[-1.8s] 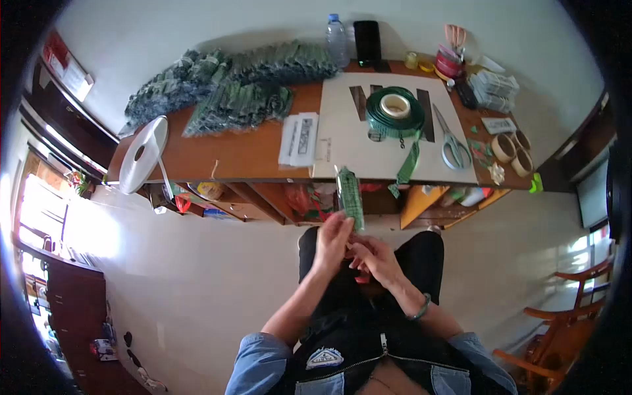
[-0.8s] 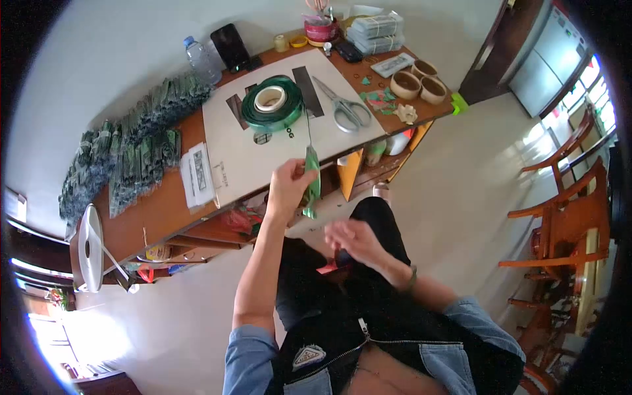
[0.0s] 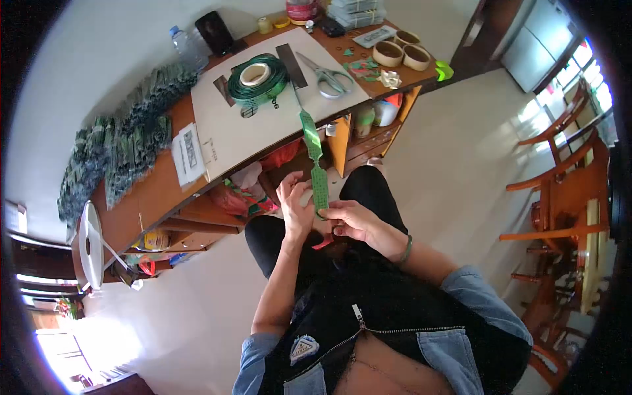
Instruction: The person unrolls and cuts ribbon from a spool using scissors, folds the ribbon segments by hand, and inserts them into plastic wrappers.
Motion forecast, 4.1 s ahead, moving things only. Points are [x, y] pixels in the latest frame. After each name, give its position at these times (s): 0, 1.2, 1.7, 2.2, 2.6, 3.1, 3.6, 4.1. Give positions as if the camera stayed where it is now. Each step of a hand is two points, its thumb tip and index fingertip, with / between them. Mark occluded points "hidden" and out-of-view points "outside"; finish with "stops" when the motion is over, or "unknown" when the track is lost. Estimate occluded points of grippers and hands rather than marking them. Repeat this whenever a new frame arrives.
scissors: [325, 75] [325, 75] [325, 75] [325, 75] [325, 75] [325, 75] [323, 76] [357, 150]
green ribbon segment: [320, 191] [314, 186] [307, 224] [321, 186] [307, 226] [317, 186] [299, 205] [288, 224]
left hand: [306, 189]/[305, 179] [296, 167]/[313, 168] [309, 211]/[316, 205] [308, 158]/[322, 158] [308, 207]/[316, 201] [309, 162]/[319, 159] [298, 182]/[306, 176] [286, 207]/[294, 202]
right hand: [322, 211]/[321, 212] [324, 201]/[324, 204] [312, 148]/[309, 153] [330, 208]/[329, 207] [309, 137]/[307, 145] [323, 205]/[323, 206] [333, 86]/[342, 80] [374, 155]/[375, 159]

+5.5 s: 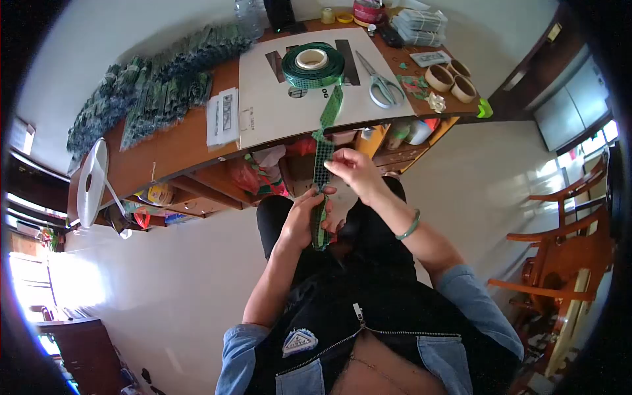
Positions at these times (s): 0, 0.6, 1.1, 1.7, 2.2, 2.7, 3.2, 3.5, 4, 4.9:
green ribbon segment: [320, 207] [313, 212] [321, 210] [339, 203] [335, 210] [328, 194] [321, 188] [316, 184] [316, 180] [306, 181]
clear plastic wrapper: hidden hidden hidden hidden hidden hidden hidden hidden [241, 119] [271, 140]
clear plastic wrapper: hidden hidden hidden hidden hidden [225, 117] [202, 100] [263, 140] [277, 111] [277, 111]
left hand: [321, 196]/[332, 191] [313, 193]/[322, 184] [301, 188]/[313, 178] [324, 195]/[330, 178] [322, 195]/[324, 186] [223, 123]/[211, 128] [209, 123]/[206, 132] [247, 131]/[261, 134] [253, 114]/[259, 123] [273, 145]/[292, 146]
right hand: [330, 183]/[333, 179] [334, 208]/[331, 200] [325, 211]/[320, 215] [337, 194]/[338, 215] [332, 204]/[329, 216] [330, 199]/[326, 209] unknown

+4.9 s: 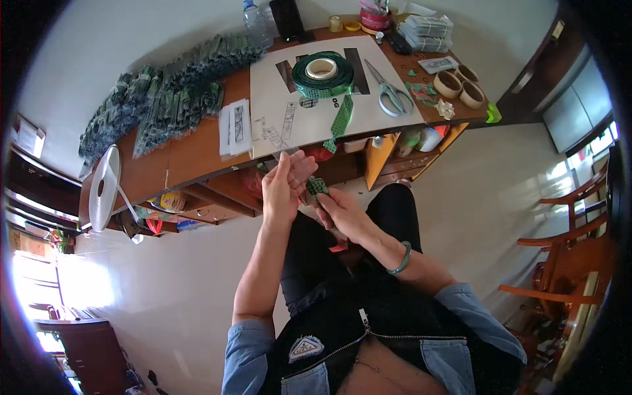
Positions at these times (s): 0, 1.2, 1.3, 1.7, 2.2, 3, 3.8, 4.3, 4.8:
green ribbon segment: [318, 190] [325, 195] [324, 197] [333, 201] [316, 203] [320, 189] [218, 139] hidden hidden
clear plastic wrapper: [283, 150] [294, 172] [296, 172] [304, 178] [284, 163] [314, 182] [218, 136] hidden hidden
left hand: [285, 155]/[304, 156] [296, 165]/[314, 165] [299, 167]/[315, 167] [324, 192]/[332, 190] [307, 183]/[317, 184] [314, 184]/[334, 185] [218, 159]/[214, 150] [118, 205]/[120, 180] [95, 243]/[109, 251]
right hand: [317, 197]/[316, 210] [325, 198]/[323, 212] [326, 199]/[324, 213] [331, 203]/[327, 199] [330, 217]/[321, 216] [333, 208]/[329, 222] [312, 206]/[301, 216] [341, 178]/[333, 189] [344, 147]/[352, 156]

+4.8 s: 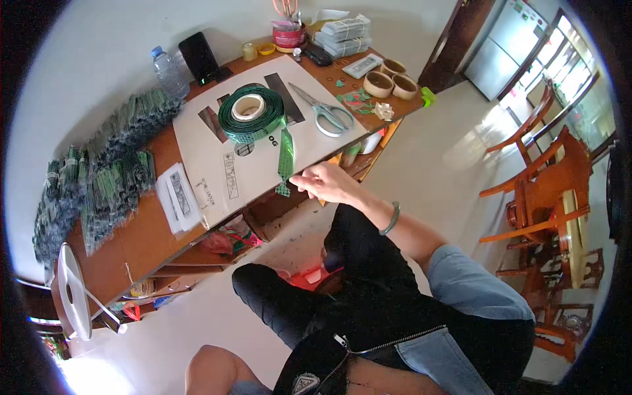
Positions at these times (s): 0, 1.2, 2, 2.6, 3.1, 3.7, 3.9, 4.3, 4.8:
green ribbon segment: [285, 161] [324, 229] [320, 226] [336, 221] [308, 264] [322, 249] [305, 261] [326, 222] [303, 263]
left hand: outside [316, 222]/[319, 221] [303, 226]/[305, 214] [323, 201]/[329, 193] [298, 249]/[305, 242] [318, 229]/[324, 222] [302, 251]/[307, 247] [314, 198]/[322, 195] [296, 245]/[302, 241]
right hand: [296, 185]/[306, 190] [338, 255]/[335, 255] [331, 245]/[331, 245] [343, 242]/[343, 240] [314, 196]/[311, 200] [332, 208]/[324, 207] [313, 182]/[306, 187] [334, 246]/[332, 247] [315, 187]/[312, 190]

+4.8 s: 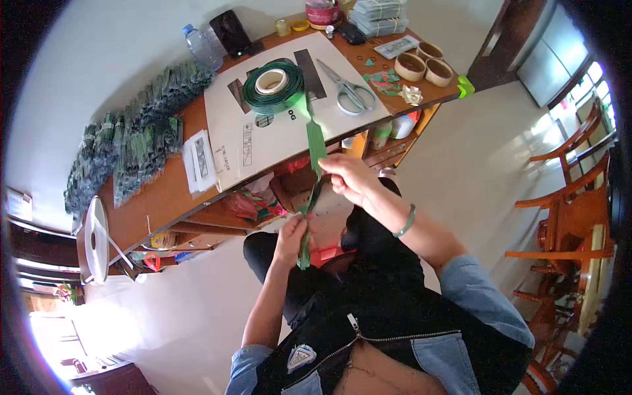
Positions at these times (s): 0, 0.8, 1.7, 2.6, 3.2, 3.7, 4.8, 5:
scissors: [347, 89] [347, 89] [358, 189] [351, 84] [345, 87] stops
green ribbon segment: [305, 237] [312, 215] [296, 239] [301, 242] [311, 247] [310, 258] [319, 220] [327, 213]
left hand: [305, 219]/[312, 216] [312, 189]/[320, 185] [295, 231]/[306, 227] [300, 235]/[309, 231] [308, 237]/[317, 228] [310, 237]/[320, 226] [295, 212]/[301, 200] [302, 209]/[309, 196]
right hand: [324, 163]/[322, 166] [356, 120]/[365, 111] [373, 205]/[386, 205] [355, 97]/[370, 88] [310, 207]/[313, 210] [319, 263]/[311, 253] [313, 209]/[310, 224] [320, 209]/[322, 224]

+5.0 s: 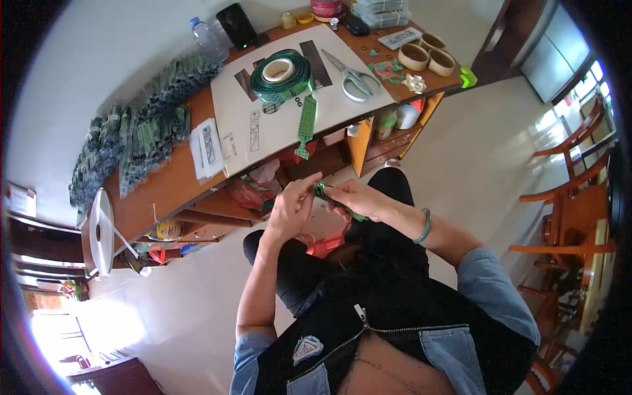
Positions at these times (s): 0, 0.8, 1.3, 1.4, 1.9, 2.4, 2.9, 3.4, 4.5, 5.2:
green ribbon segment: [334, 197] [324, 196] [330, 186] [327, 188] [319, 192] [306, 195] [316, 187] [314, 189] [305, 181] [292, 190]
clear plastic wrapper: [254, 130] [254, 130] [261, 134] [268, 139] [278, 147] [283, 156] [273, 161] [292, 163] [298, 173] [283, 182]
left hand: [309, 193]/[316, 180] [244, 144]/[233, 140] [258, 151]/[265, 153] [270, 154]/[280, 157] [279, 154]/[288, 158] [282, 163]/[288, 170] [280, 166]/[285, 172] [294, 171]/[298, 171] [300, 181]/[318, 181] [277, 178]/[295, 173]
right hand: [327, 193]/[329, 209] [327, 201]/[325, 212] [332, 192]/[329, 205] [331, 193]/[329, 206] [323, 196]/[322, 207] [304, 193]/[303, 206] [312, 186]/[312, 201] [312, 182]/[311, 197] [319, 201]/[321, 215] [310, 216]/[308, 224]

